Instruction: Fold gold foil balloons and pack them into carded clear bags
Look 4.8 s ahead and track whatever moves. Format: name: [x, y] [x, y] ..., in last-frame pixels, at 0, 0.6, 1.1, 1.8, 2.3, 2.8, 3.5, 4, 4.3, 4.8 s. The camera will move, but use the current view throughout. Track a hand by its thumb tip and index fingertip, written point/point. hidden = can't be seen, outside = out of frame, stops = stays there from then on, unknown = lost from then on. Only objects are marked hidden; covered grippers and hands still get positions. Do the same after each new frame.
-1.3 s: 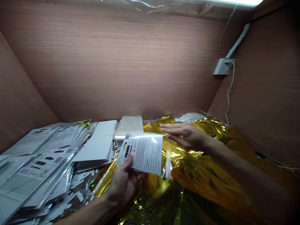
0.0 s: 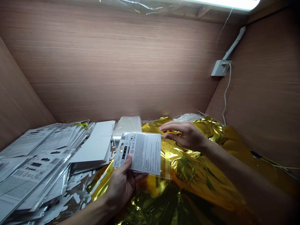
clear bag with printed card: [140, 153] [143, 156] [133, 157] [133, 170] [132, 168] [133, 167] [133, 167] [132, 167] [133, 167] [131, 169]
thin adhesive backing strip: [167, 159] [169, 167] [147, 179] hidden hidden hidden [137, 185] [146, 166] [151, 156] [159, 138]
left hand: [133, 156]/[138, 150] [135, 154]/[142, 152] [125, 146]/[118, 138] [136, 191]/[142, 188] [137, 188]/[140, 185] [137, 187]/[139, 184] [137, 187]/[139, 184] [137, 187]/[140, 185] [137, 188]/[140, 185] [144, 215]/[143, 186]
right hand: [164, 136]/[160, 133] [167, 145]/[159, 142] [157, 158]/[153, 161] [142, 200]/[144, 211] [144, 197]/[146, 205] [152, 197]/[147, 197] [144, 196]/[145, 199] [142, 197]/[142, 199] [148, 190]/[147, 192] [161, 157]/[153, 160]

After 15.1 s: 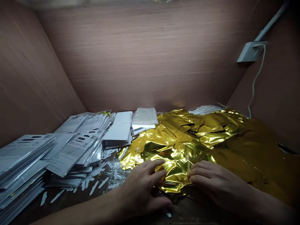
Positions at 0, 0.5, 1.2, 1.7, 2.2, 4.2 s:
gold foil balloon: [177, 167] [171, 158] [165, 137] [180, 177] [176, 182] [167, 156]
left hand: [171, 205]/[170, 176] [152, 164]/[150, 169] [140, 144]/[142, 142] [152, 184]/[165, 193] [151, 173]/[160, 169] [135, 141]/[139, 141]

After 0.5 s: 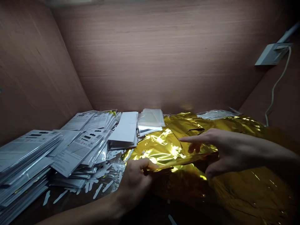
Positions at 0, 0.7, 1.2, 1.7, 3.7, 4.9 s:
gold foil balloon: [178, 164] [172, 141] [189, 186] [184, 191] [174, 161] [182, 179]
left hand: [161, 171]/[159, 176] [149, 148]/[150, 145] [162, 194]/[178, 207] [160, 181]/[171, 178] [143, 143]/[146, 144] [152, 183]/[166, 180]

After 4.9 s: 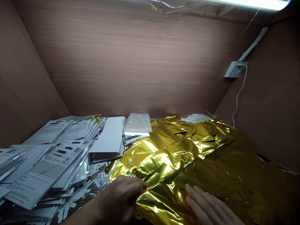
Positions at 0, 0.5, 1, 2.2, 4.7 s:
gold foil balloon: [169, 184] [164, 167] [158, 168] [154, 175] [152, 190]
left hand: [138, 198]/[152, 192] [141, 185]/[134, 197] unknown

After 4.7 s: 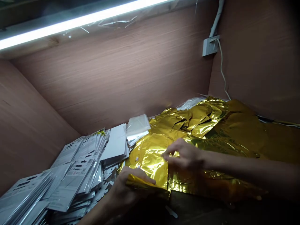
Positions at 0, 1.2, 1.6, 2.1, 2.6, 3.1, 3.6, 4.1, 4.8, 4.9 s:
gold foil balloon: [152, 175] [159, 168] [151, 176] [145, 178] [144, 173] [151, 161] [154, 164] [156, 168] [154, 166] [153, 168]
left hand: [153, 189]/[155, 186] [158, 213]/[161, 209] [152, 205]/[156, 206] [148, 182]/[151, 182] [146, 180]/[149, 177] [152, 157]/[146, 150] [151, 166]/[151, 147] [149, 172]/[159, 159] [155, 176]/[158, 174] [155, 177]/[156, 181]
right hand: [165, 157]/[167, 161] [158, 138]/[159, 137] [159, 153]/[148, 150] [158, 165]/[143, 166] [159, 163]/[152, 167] [160, 166]/[165, 172] [161, 166]/[160, 165] [162, 166]/[157, 160] [157, 155]/[161, 161] [156, 162]/[160, 168]

